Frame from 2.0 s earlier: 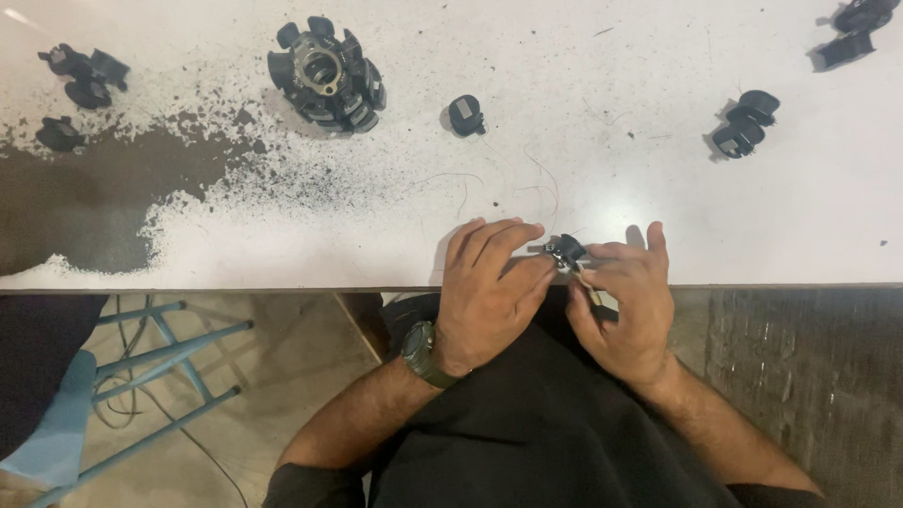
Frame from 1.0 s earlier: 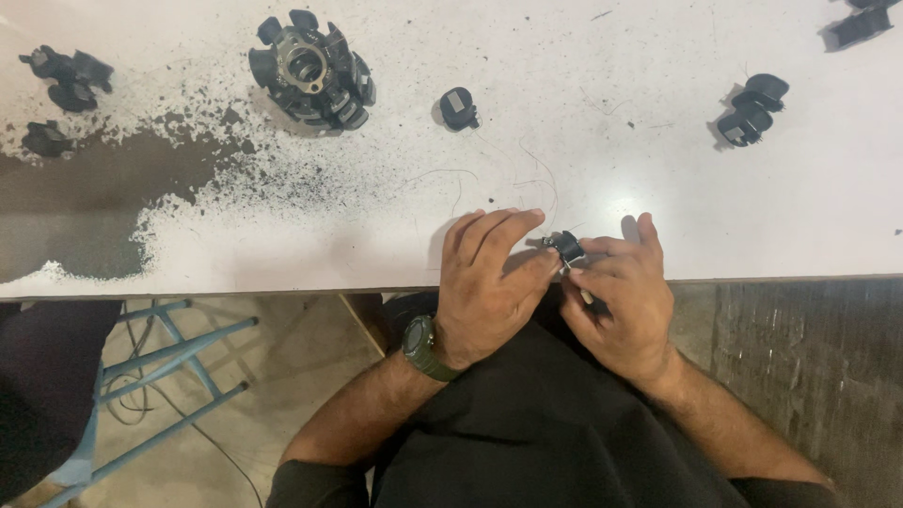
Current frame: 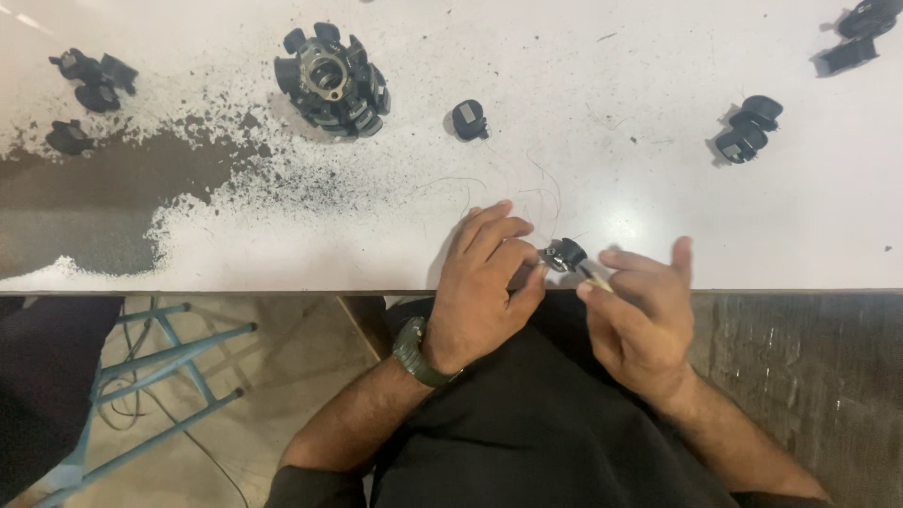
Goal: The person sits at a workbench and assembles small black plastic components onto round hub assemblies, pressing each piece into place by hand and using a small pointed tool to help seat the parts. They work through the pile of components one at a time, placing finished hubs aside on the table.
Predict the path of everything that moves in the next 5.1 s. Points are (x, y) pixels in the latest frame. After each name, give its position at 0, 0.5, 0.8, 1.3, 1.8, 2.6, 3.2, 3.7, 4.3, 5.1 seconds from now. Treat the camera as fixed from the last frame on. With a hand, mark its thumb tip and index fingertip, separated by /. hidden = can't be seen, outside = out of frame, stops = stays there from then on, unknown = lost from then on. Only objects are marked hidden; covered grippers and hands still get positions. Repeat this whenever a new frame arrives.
small black coil bobbin: (564, 254) (574, 254) (575, 257) (573, 257) (570, 263) (717, 124) stops
small black coil bobbin: (468, 120) (468, 120) (468, 120) (468, 120) (468, 120) (468, 120) (554, 258) (576, 243) (567, 251) (567, 252)
small blade tool with taped handle: (595, 279) (594, 235) (591, 237) (596, 232) (583, 302) (706, 226) (582, 226) (603, 223) (588, 285) (584, 295)
left hand: (539, 270)/(536, 254) (541, 263)/(538, 254) (545, 277)/(546, 266) (536, 265)/(529, 261) (547, 277)/(539, 269) (472, 157)/(439, 135) (553, 236)/(554, 211) (552, 266)/(574, 236) (548, 272)/(545, 260) (555, 274)/(555, 265)
right hand: (592, 285)/(588, 281) (565, 278)/(580, 249) (563, 280)/(577, 252) (569, 284)/(582, 254) (574, 296)/(584, 291) (696, 235)/(714, 229) (561, 278)/(568, 242) (578, 270)/(594, 238) (582, 290)/(594, 279) (571, 289)/(582, 279)

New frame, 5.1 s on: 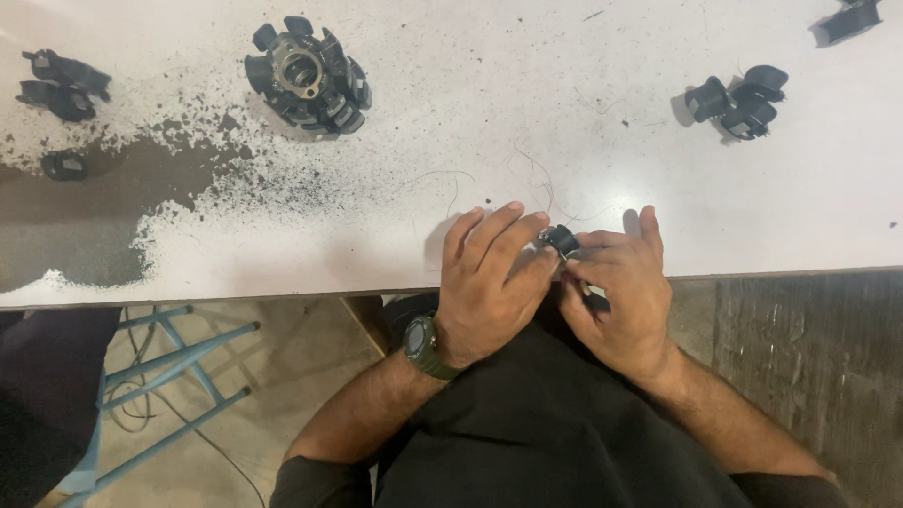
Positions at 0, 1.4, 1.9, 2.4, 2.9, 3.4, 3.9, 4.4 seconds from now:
small black coil bobbin: (560, 241) (558, 241) (556, 243) (554, 245) (563, 250) (626, 199) hidden hidden
small blade tool with taped handle: (580, 284) (581, 215) (584, 220) (582, 218) (580, 289) (670, 240) outside (429, 367)
cluster of black coil bobbins: (753, 103) (753, 103) (753, 103) (753, 103) (753, 103) (753, 103) outside outside
left hand: (549, 265)/(549, 255) (549, 231)/(546, 224) (531, 259)/(527, 257) (527, 250)/(519, 243) (543, 261)/(530, 255) (564, 244)/(558, 237) (509, 290)/(497, 295) (206, 40)/outside
right hand: (567, 278)/(577, 268) (556, 263)/(566, 227) (556, 265)/(570, 233) (558, 269)/(572, 234) (565, 279)/(578, 274) (652, 223)/(670, 208) (712, 22)/outside (445, 364)/(449, 349)

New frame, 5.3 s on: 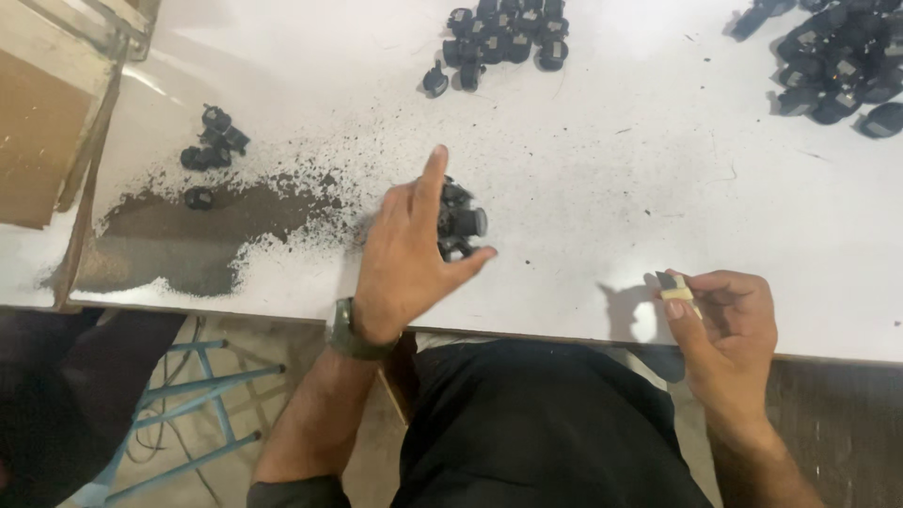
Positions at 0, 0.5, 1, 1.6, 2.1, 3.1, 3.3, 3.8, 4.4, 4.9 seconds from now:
small blade tool with taped handle: (676, 292) (663, 311) (605, 324) (604, 328) (608, 322) (611, 310) (610, 309) (609, 307) (608, 307) (601, 335)
round stator hub with black poles: (449, 222) (569, 292) (568, 302) (567, 305) (570, 306) (568, 306) (568, 307) (567, 307) (568, 309) (570, 318)
left hand: (495, 262)/(441, 151) (585, 331)/(587, 261) (570, 311)/(567, 291) (567, 315)/(567, 300) (569, 309)/(563, 302) (563, 295)/(566, 273) (567, 293)/(571, 277) (561, 300)/(566, 284) (563, 303)/(569, 292) (559, 303)/(558, 289)
right hand: (674, 302)/(698, 281) (656, 319)/(681, 303) (601, 330)/(615, 312) (594, 323)/(601, 308) (598, 323)/(607, 307) (601, 307)/(612, 295) (599, 307)/(611, 293) (596, 305)/(605, 292) (596, 306)/(603, 293) (587, 329)/(593, 319)

